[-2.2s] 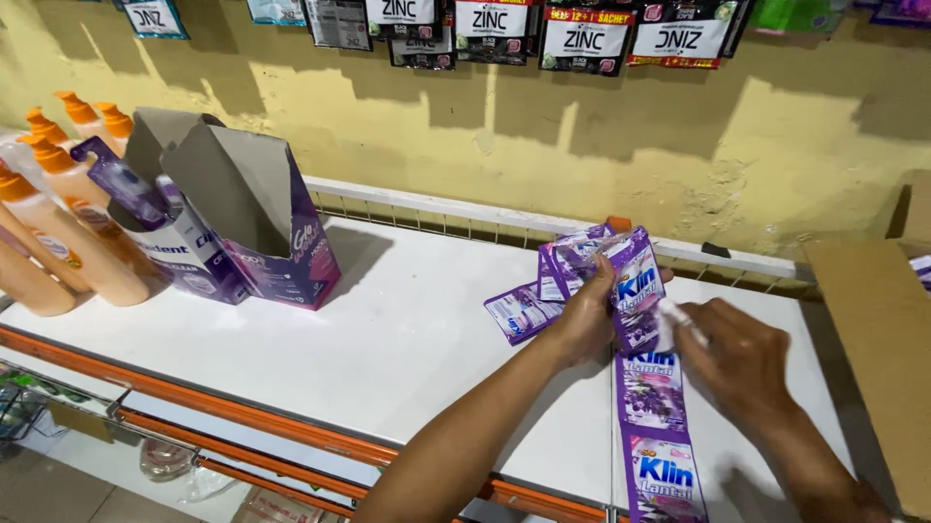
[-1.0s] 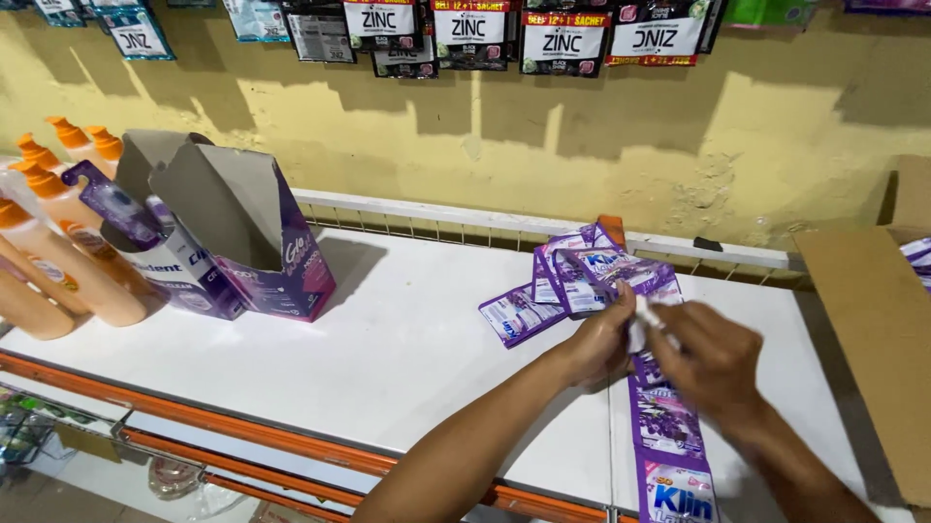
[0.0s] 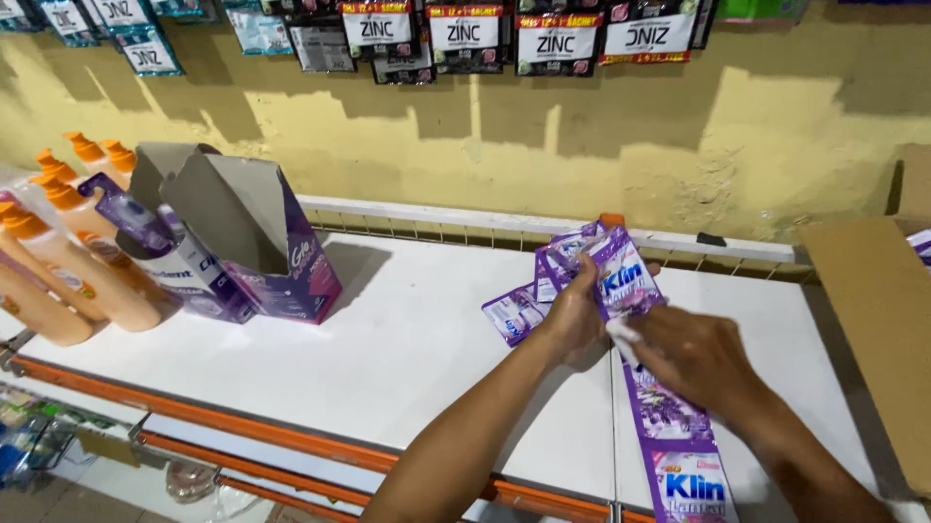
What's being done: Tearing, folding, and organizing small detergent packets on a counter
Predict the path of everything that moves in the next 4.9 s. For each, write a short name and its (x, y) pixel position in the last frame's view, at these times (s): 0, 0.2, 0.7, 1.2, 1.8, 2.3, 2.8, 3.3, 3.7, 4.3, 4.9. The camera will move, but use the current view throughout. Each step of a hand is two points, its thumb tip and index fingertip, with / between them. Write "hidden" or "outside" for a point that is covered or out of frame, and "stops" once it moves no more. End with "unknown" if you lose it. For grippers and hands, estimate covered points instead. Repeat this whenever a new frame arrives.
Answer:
small white tissue: (623, 338) (668, 310) (668, 319) (662, 305) (640, 319) (644, 321) (629, 346) (630, 352) (623, 373) (616, 354) (650, 310)
left hand: (584, 249)/(649, 262) (582, 244)/(655, 263) (601, 247)/(637, 245) (640, 283)/(674, 299) (616, 267)/(647, 306) (622, 264)/(680, 294) (604, 270)/(667, 293) (594, 263)/(659, 284) (593, 268)/(653, 287) (599, 268)/(665, 300) (609, 273)/(655, 307)
right hand: (626, 342)/(624, 321) (663, 309)/(666, 301) (663, 314)/(658, 300) (669, 303)/(676, 284) (651, 313)/(645, 310) (652, 323)/(652, 325) (636, 340)/(636, 340) (646, 351)/(632, 351) (637, 370)/(621, 374) (627, 358)/(620, 356) (656, 315)/(652, 312)

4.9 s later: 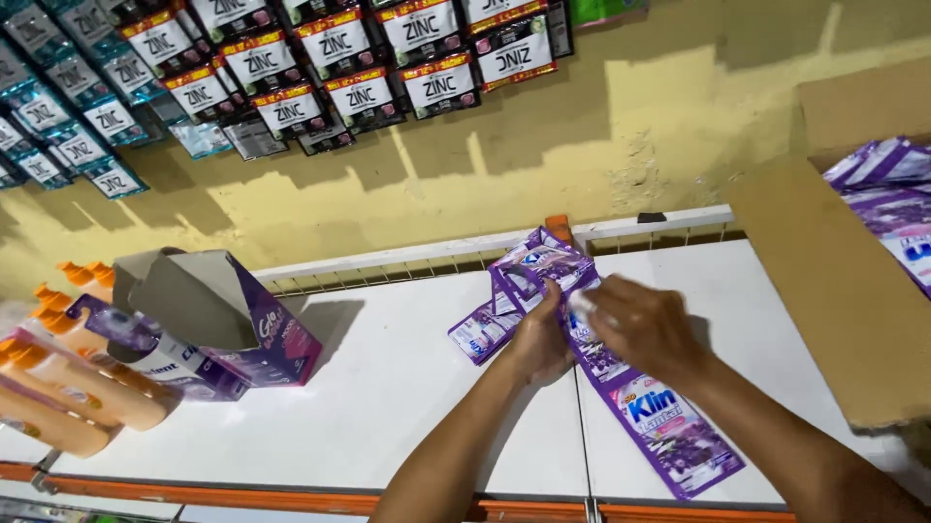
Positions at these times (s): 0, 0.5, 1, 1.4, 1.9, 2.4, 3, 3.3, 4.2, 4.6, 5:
purple Klin sachet strip: (561, 293) (567, 296) (568, 300) (562, 302) (552, 280) (552, 288) (553, 289) (539, 285) (559, 287) stops
small white tissue: (582, 302) (584, 308) (597, 324) (609, 342) (601, 283) (573, 325) (581, 306) (580, 318) (589, 325) (591, 359) (591, 363)
left hand: (542, 276)/(598, 297) (547, 284)/(595, 306) (532, 261)/(598, 267) (492, 244)/(549, 248) (562, 268)/(613, 291) (553, 263)/(601, 299) (554, 264)/(608, 299) (536, 262)/(600, 283) (556, 274)/(609, 300) (539, 262)/(616, 281) (548, 272)/(619, 292)
right hand: (588, 306)/(584, 304) (595, 307)/(595, 314) (606, 320)/(598, 332) (605, 342)/(600, 331) (608, 289)/(612, 278) (584, 341)/(594, 347) (589, 310)/(586, 310) (586, 346)/(579, 351) (599, 324)/(592, 327) (603, 358)/(586, 359) (602, 353)/(581, 356)

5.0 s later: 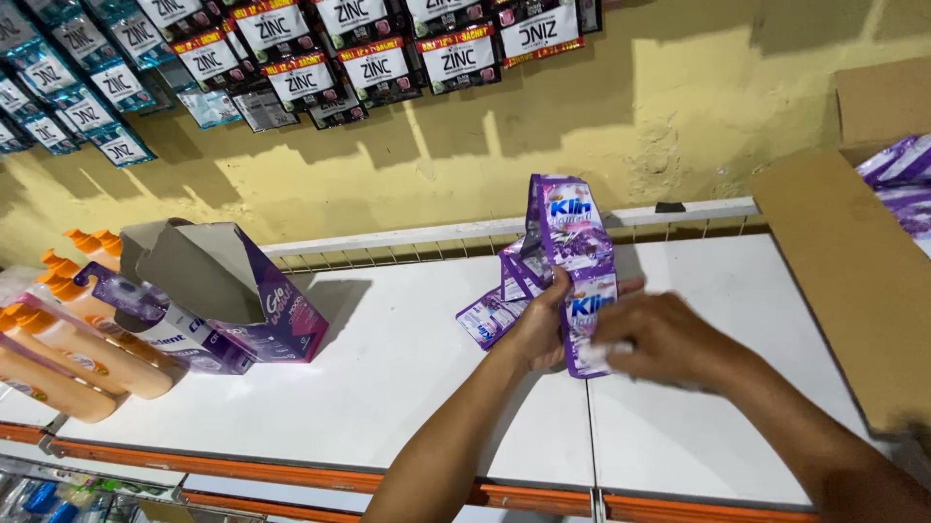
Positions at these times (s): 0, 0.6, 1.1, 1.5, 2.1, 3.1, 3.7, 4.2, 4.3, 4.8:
purple Klin sachet strip: (561, 273) (565, 276) (557, 270) (551, 268) (552, 273) (596, 297) (591, 301) (583, 303) (581, 303) (624, 271)
small white tissue: (596, 353) (593, 287) (577, 362) (594, 353) (583, 328) (668, 289) (671, 274) (652, 281) (647, 281) (726, 250)
left hand: (557, 259)/(629, 282) (563, 253)/(624, 297) (550, 251)/(637, 281) (547, 251)/(627, 273) (548, 260)/(614, 290) (599, 288)/(566, 224) (626, 301)/(618, 274) (599, 275)/(589, 274) (583, 267)/(583, 284) (637, 379)/(630, 307)
right hand: (609, 343)/(587, 346) (606, 296)/(597, 290) (589, 358)/(582, 365) (608, 354)/(585, 354) (586, 334)/(579, 328) (627, 269)/(622, 278) (629, 262)/(666, 287) (612, 275)/(637, 283) (601, 283)/(624, 254) (664, 238)/(676, 231)

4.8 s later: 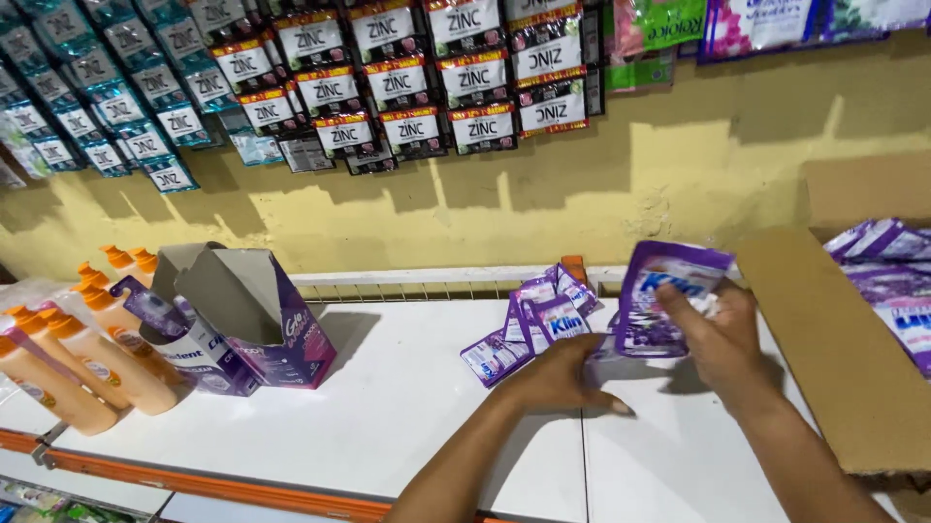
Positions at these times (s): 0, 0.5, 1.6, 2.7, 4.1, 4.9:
purple Klin sachet strip: (618, 317) (655, 378) (582, 320) (655, 287) (592, 311) (636, 282)
small white tissue: (707, 304) (800, 364) hidden (742, 291) (677, 312) (711, 288)
left hand: (627, 418)/(623, 352) (577, 337)/(578, 303) (541, 308)/(548, 280) (544, 320)/(567, 307) (513, 300)/(504, 273) (573, 348)/(576, 288)
right hand: (653, 290)/(664, 284) (723, 360)/(732, 321) (593, 346)/(595, 318) (689, 285)/(700, 252) (629, 319)/(645, 282) (671, 279)/(688, 244)

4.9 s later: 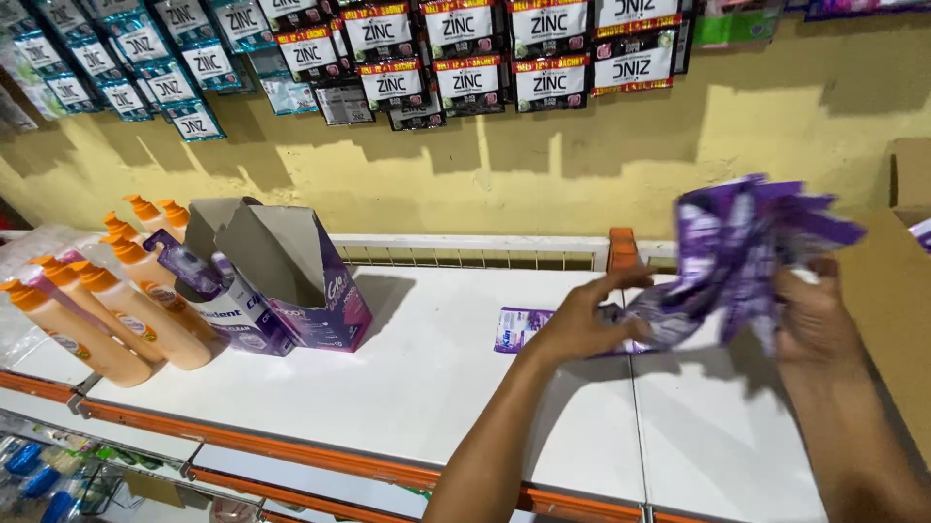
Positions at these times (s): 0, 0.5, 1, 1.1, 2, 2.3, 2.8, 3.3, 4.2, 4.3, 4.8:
purple Klin sachet strip: (720, 264) (720, 292) (632, 305) (622, 309) (660, 296) (692, 280) (713, 312) (629, 308) (497, 334) (496, 334) (483, 324)
small white tissue: (804, 275) (839, 290) (704, 298) (691, 304) (730, 290) hidden hidden hidden hidden hidden hidden
left hand: (646, 331)/(651, 267) (566, 268)/(567, 253) (573, 290)/(583, 249) (568, 274)/(575, 250) (618, 276)/(641, 276) (622, 287)/(610, 247) (598, 284)/(586, 246) (592, 267)/(583, 260) (487, 307)/(472, 296) (490, 306)/(476, 292) (477, 301)/(470, 284)
right hand: (758, 262)/(781, 226) (793, 305)/(809, 244) (653, 296)/(663, 267) (639, 316)/(651, 256) (673, 292)/(686, 259) (712, 268)/(725, 229) (745, 325)/(742, 278) (626, 297)/(637, 276) (510, 305)/(533, 314) (503, 306)/(524, 317) (480, 313)/(500, 315)

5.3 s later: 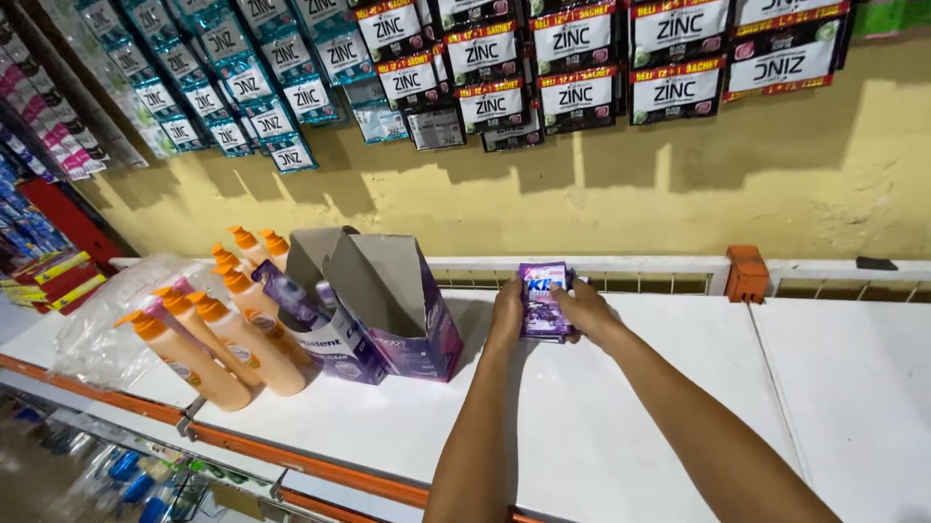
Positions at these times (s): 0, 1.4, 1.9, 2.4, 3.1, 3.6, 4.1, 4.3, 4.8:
purple Klin sachet strip: (544, 301) (572, 300) stops
purple Klin sachet strip: hidden outside outside outside outside (742, 76) (651, 233) (764, 300) (799, 382)
left hand: (527, 279)/(534, 274) outside outside unknown
right hand: (550, 285)/(565, 290) outside outside outside outside outside outside outside/(910, 178) outside/(922, 288)

